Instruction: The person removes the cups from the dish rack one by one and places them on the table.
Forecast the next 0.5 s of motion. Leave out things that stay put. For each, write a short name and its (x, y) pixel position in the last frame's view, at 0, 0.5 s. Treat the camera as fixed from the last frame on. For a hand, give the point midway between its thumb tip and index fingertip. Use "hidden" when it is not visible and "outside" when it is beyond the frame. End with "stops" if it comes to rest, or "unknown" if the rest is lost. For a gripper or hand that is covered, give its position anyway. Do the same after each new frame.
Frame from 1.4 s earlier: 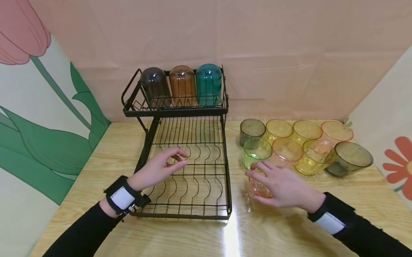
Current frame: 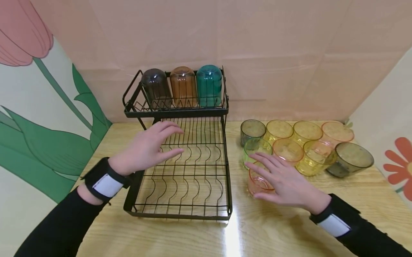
left hand: (194, 141) (185, 99)

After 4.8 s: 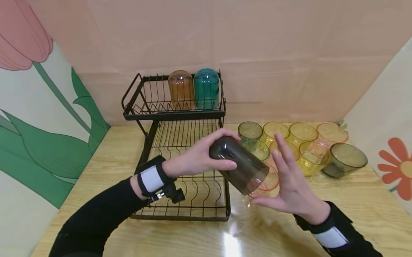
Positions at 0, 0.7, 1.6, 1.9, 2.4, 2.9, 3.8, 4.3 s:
dark smoky tall cup: (239, 165) (248, 180) (286, 167) (308, 162) (300, 176) (292, 180) (289, 178) (287, 180)
left hand: (248, 153) (250, 164) (217, 155) (205, 153) (205, 158) (207, 161) (207, 163) (208, 146)
right hand: (271, 178) (260, 182) (299, 162) (319, 156) (304, 171) (292, 174) (290, 168) (285, 171)

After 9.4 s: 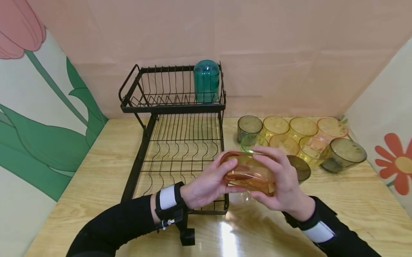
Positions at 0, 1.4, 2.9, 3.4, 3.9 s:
amber tall cup: (250, 173) (339, 156) (317, 180) stops
left hand: (251, 157) (202, 149) (202, 157) (202, 157) (215, 139)
right hand: (265, 175) (349, 144) (319, 166) (320, 162) (311, 160)

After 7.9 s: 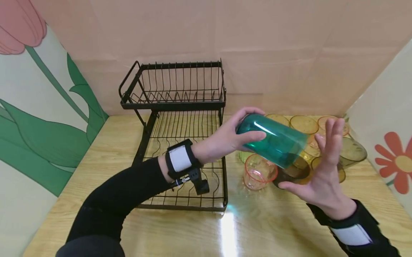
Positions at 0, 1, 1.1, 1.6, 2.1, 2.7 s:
teal tall cup: (272, 140) (267, 171) (276, 174) (347, 166) (375, 170) hidden
left hand: (274, 124) (257, 159) (251, 163) (216, 161) (204, 158) unknown
right hand: (317, 165) (284, 165) (291, 167) (360, 154) (381, 153) unknown

